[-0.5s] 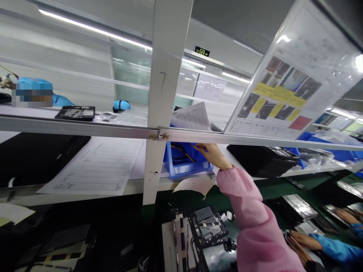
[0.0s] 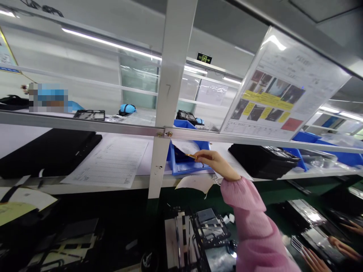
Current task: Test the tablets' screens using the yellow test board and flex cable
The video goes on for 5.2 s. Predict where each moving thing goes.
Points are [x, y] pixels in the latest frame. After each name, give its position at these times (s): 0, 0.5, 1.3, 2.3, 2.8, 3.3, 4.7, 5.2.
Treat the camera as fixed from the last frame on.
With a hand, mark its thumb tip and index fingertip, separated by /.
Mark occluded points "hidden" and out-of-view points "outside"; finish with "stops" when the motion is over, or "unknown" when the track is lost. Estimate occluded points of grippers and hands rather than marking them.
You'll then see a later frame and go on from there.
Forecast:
long orange flex cable: [191, 156] [126, 234] outside outside outside hidden hidden hidden
right hand: [198, 158]/[193, 158] [156, 254]/[151, 249] outside outside outside [117, 165]/[116, 174] outside outside

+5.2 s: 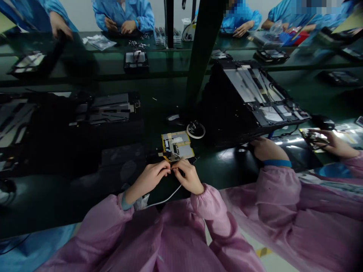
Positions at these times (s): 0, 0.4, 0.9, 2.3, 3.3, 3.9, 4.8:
bent orange flex cable: [169, 162] [169, 162] [170, 162] [163, 156] [166, 159] stops
left hand: [168, 169]/[169, 172] [168, 169]/[168, 171] [169, 168]/[171, 170] [159, 157]/[161, 156] [156, 150]/[164, 146] [154, 157]/[163, 153] [156, 156]/[163, 153]
right hand: [174, 168]/[171, 171] [174, 170]/[171, 172] [174, 170]/[171, 172] [165, 161]/[161, 150] [170, 168]/[170, 169] [171, 147]/[166, 147] [171, 149]/[165, 148]

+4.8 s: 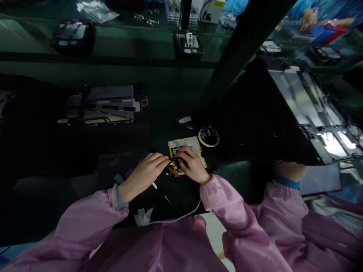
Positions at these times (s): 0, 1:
right hand: [180, 158]/[174, 157] [177, 166]/[171, 161]

